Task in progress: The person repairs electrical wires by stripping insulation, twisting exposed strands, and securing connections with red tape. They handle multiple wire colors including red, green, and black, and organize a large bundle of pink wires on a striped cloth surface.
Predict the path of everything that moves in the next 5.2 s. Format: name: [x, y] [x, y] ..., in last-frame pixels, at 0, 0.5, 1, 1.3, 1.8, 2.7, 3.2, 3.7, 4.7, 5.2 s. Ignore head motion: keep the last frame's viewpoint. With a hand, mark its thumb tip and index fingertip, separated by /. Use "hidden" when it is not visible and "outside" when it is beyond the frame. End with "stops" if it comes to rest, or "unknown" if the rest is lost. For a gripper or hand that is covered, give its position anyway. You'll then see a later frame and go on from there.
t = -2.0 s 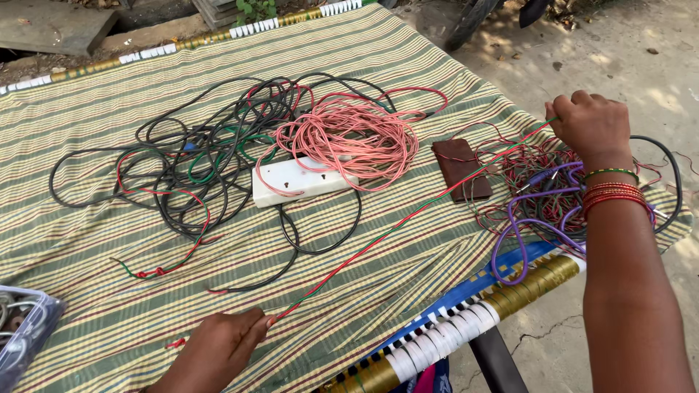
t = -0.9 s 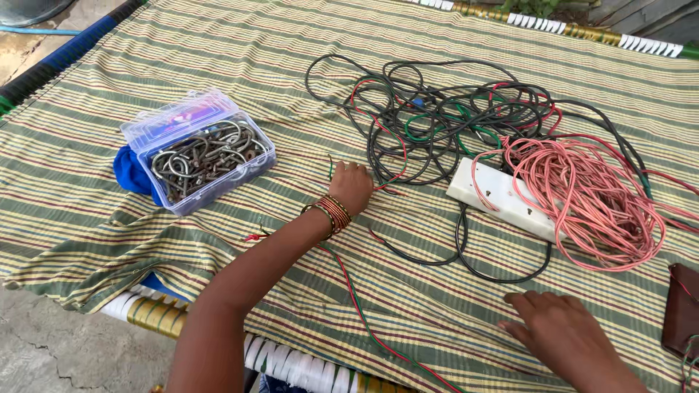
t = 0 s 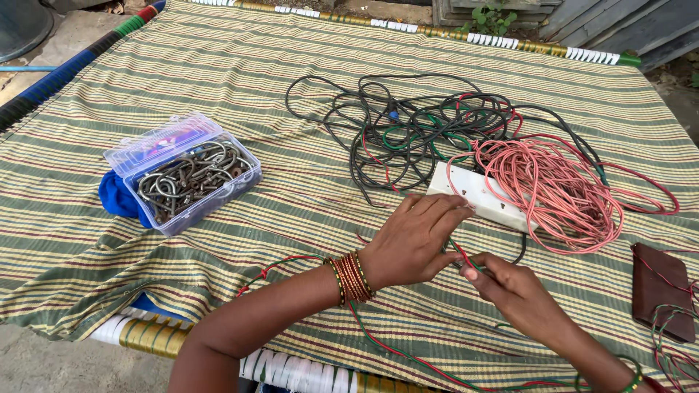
red and green twisted wire with yellow connector: [402, 354] [402, 354] [402, 354] [402, 354] [402, 354] [402, 354] [403, 351] [445, 373] [443, 388] outside
red and green twisted wire with blue connector: [391, 183] [534, 216] [506, 169] [322, 221] [367, 252] [361, 231] [370, 227] [373, 226] [377, 236] [371, 245]
left hand: [453, 255]/[461, 219] [389, 143]/[384, 140] outside [419, 30]/[455, 66] [446, 118]/[448, 146] [229, 288]/[238, 270] [290, 272]/[284, 265] [475, 268]/[459, 256] [473, 262]/[475, 262] [470, 267]/[471, 267]
right hand: [473, 271]/[471, 278] [647, 334]/[634, 333] [591, 332]/[579, 324] [486, 309]/[484, 263] [595, 244]/[603, 224] [480, 285]/[479, 270] [528, 257]/[512, 258] [514, 268]/[503, 261] [499, 274]/[491, 273] [491, 270]/[490, 266]

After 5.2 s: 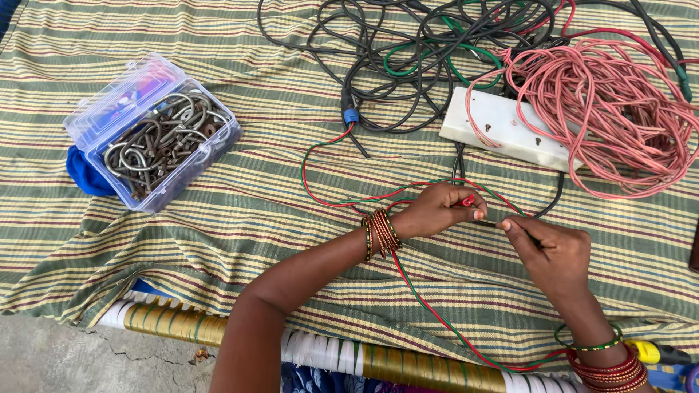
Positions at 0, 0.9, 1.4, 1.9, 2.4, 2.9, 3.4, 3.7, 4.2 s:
red and green twisted wire with yellow connector: [459, 336] [442, 337] [443, 336] [439, 338] [440, 337] [443, 333] [451, 337] [450, 340] [438, 346]
red and green twisted wire with blue connector: [366, 200] [382, 192] [386, 190] [392, 189] [397, 188] [392, 185] [389, 185] [389, 186] [386, 190]
left hand: [481, 216]/[482, 216] [487, 221]/[494, 212] [492, 216]/[492, 212] [494, 217]/[494, 207] [493, 228]/[496, 220] [495, 217]/[497, 214] [480, 213]/[489, 214] [489, 226]/[486, 221] [493, 238]/[511, 228]
right hand: [505, 223]/[505, 217] [501, 222]/[511, 227] [509, 228]/[521, 228] [509, 226]/[521, 228] [516, 229]/[524, 226] [520, 221]/[525, 197] [510, 225]/[509, 211] [500, 225]/[512, 226] [507, 223]/[503, 232]

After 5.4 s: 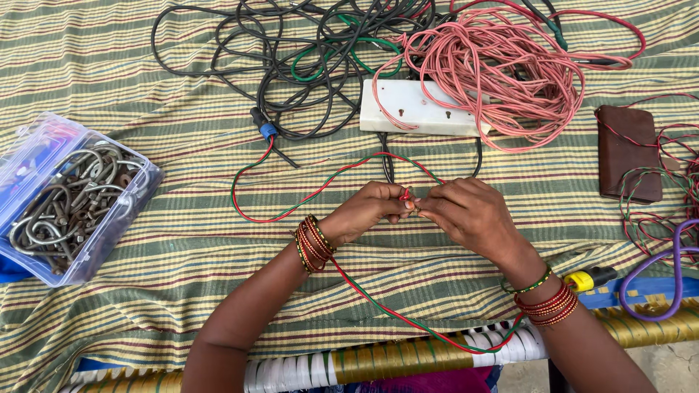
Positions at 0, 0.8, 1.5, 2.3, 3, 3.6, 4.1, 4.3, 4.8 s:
red and green twisted wire with yellow connector: [421, 329] [410, 356] [408, 345] [405, 354] [408, 351] [412, 344] [404, 311] [404, 306] [407, 312]
red and green twisted wire with blue connector: [308, 199] [305, 199] [308, 197] [309, 190] [312, 190] [308, 183] [293, 193] [291, 192] [304, 199]
left hand: [412, 205]/[414, 211] [413, 207]/[417, 215] [409, 207]/[403, 208] [409, 196]/[416, 189] [410, 195]/[409, 194] [401, 184]/[395, 186] [380, 170]/[362, 177] [379, 169]/[361, 177] [397, 201]/[407, 184]
right hand: [424, 215]/[423, 203] [425, 206]/[431, 202] [420, 199]/[427, 201] [423, 193]/[427, 192] [430, 198]/[433, 172] [419, 202]/[428, 199] [403, 216]/[418, 224] [402, 220]/[417, 228] [423, 201]/[437, 210]

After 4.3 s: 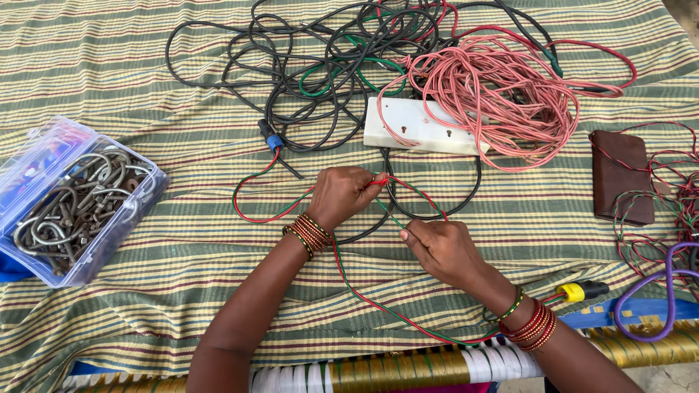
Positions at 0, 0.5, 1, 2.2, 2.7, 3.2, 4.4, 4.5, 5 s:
red and green twisted wire with yellow connector: [404, 319] [407, 324] [409, 324] [408, 326] [391, 324] [388, 321] [404, 340] [406, 340] [414, 337]
red and green twisted wire with blue connector: [297, 202] [309, 209] [313, 209] [316, 202] [317, 208] [323, 198] [325, 209] [325, 209] [324, 202]
left hand: [383, 183]/[365, 190] [400, 215]/[410, 198] [403, 209]/[410, 202] [407, 215]/[406, 205] [405, 211]/[406, 202] [407, 212]/[407, 206] [411, 205]/[405, 202] [412, 206]/[407, 203] [415, 214]/[415, 220]
right hand: [404, 232]/[418, 241] [424, 216]/[438, 224] [425, 214]/[439, 223] [419, 217]/[424, 206] [418, 219]/[418, 204] [418, 218]/[422, 209] [437, 207]/[442, 203] [434, 208]/[437, 205] [433, 209]/[425, 215]

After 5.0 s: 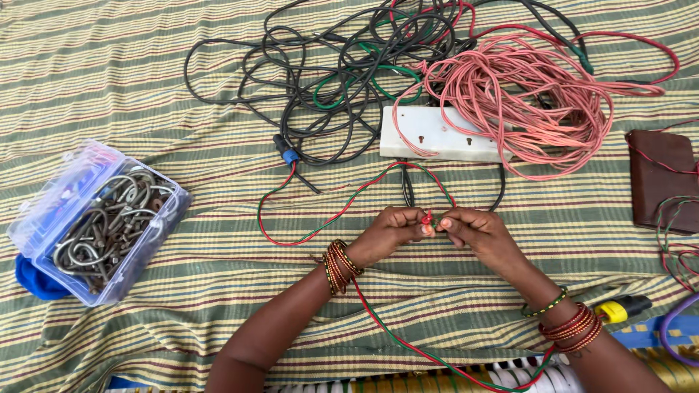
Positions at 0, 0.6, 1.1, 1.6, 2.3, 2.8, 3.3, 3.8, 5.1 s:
red and green twisted wire with yellow connector: [431, 358] [420, 360] [416, 352] [410, 378] [409, 364] [420, 358] [424, 367] [417, 374] [419, 368]
red and green twisted wire with blue connector: [333, 218] [331, 230] [335, 223] [339, 238] [446, 183] [443, 183] [442, 182] [438, 182] [432, 186]
left hand: [427, 228]/[427, 234] [416, 212]/[414, 207] [421, 225]/[429, 218] [434, 256]/[442, 246] [424, 219]/[423, 218] [429, 218]/[429, 220] [427, 219]/[431, 209] [428, 224]/[433, 215] [424, 222]/[428, 219]
right hand: [445, 222]/[437, 228] [449, 223]/[450, 219] [472, 232]/[468, 227] [491, 227]/[483, 228] [468, 204]/[467, 206] [450, 221]/[450, 218] [444, 228]/[442, 219] [442, 226]/[438, 222] [449, 236]/[442, 229]

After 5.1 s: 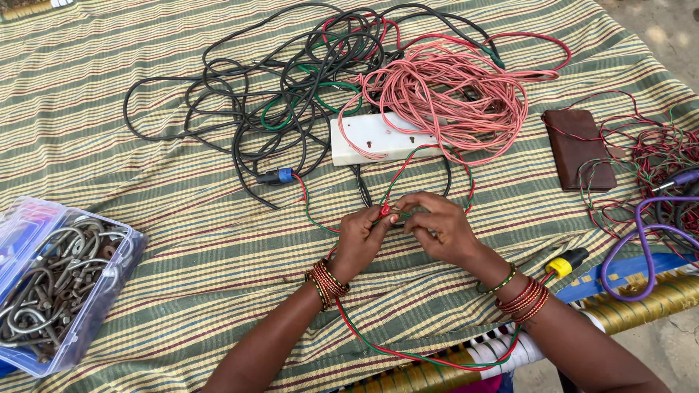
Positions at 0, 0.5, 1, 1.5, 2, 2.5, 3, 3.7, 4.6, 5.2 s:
red and green twisted wire with yellow connector: [406, 357] [405, 364] [409, 354] [410, 365] [414, 364] [417, 367] [409, 360] [416, 351] [412, 367] [408, 365]
red and green twisted wire with blue connector: [393, 181] [392, 183] [388, 185] [379, 185] [389, 187] [384, 183] [387, 184] [393, 186] [388, 185] [387, 189]
right hand: [416, 225]/[408, 220] [405, 222]/[407, 215] [407, 218]/[410, 210] [409, 219]/[401, 215] [408, 219]/[405, 210] [405, 226]/[403, 209] [406, 224]/[402, 211] [406, 219]/[402, 207] [409, 223]/[408, 219] [403, 223]/[402, 217]

